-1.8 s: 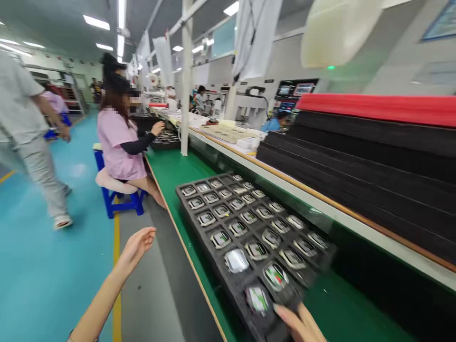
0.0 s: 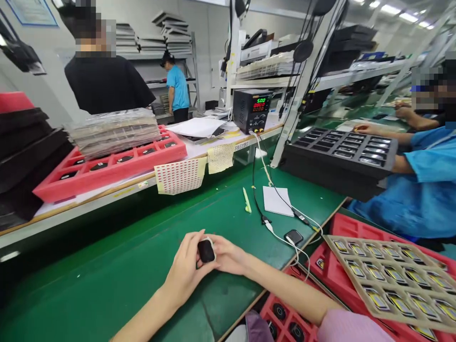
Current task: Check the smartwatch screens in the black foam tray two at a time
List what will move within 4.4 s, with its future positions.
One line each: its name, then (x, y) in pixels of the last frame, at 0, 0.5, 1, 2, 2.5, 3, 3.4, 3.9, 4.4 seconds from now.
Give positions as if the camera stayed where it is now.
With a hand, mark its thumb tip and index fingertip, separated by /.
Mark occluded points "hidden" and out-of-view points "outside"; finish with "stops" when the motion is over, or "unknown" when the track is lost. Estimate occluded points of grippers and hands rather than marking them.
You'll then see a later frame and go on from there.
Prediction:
smartwatch with black screen: (206, 251) (200, 244) (200, 244) (200, 244) (199, 247) (198, 246) (197, 246) (199, 246) (200, 243)
light green pen: (247, 199) (247, 199) (247, 199) (247, 199) (247, 199) (231, 201) (209, 228) (211, 221) (222, 213)
left hand: (214, 260)/(206, 232) (200, 236)/(185, 210) (175, 201)/(179, 197) (174, 234)/(170, 219) (200, 256)/(196, 233) (201, 249)/(196, 240) stops
right hand: (213, 250)/(196, 243) (194, 194)/(193, 195) (174, 201)/(171, 197) (191, 229)/(193, 234) (206, 239)/(202, 229) (228, 196)/(222, 192) (197, 220)/(191, 227) (192, 230)/(198, 236) (203, 213)/(203, 216)

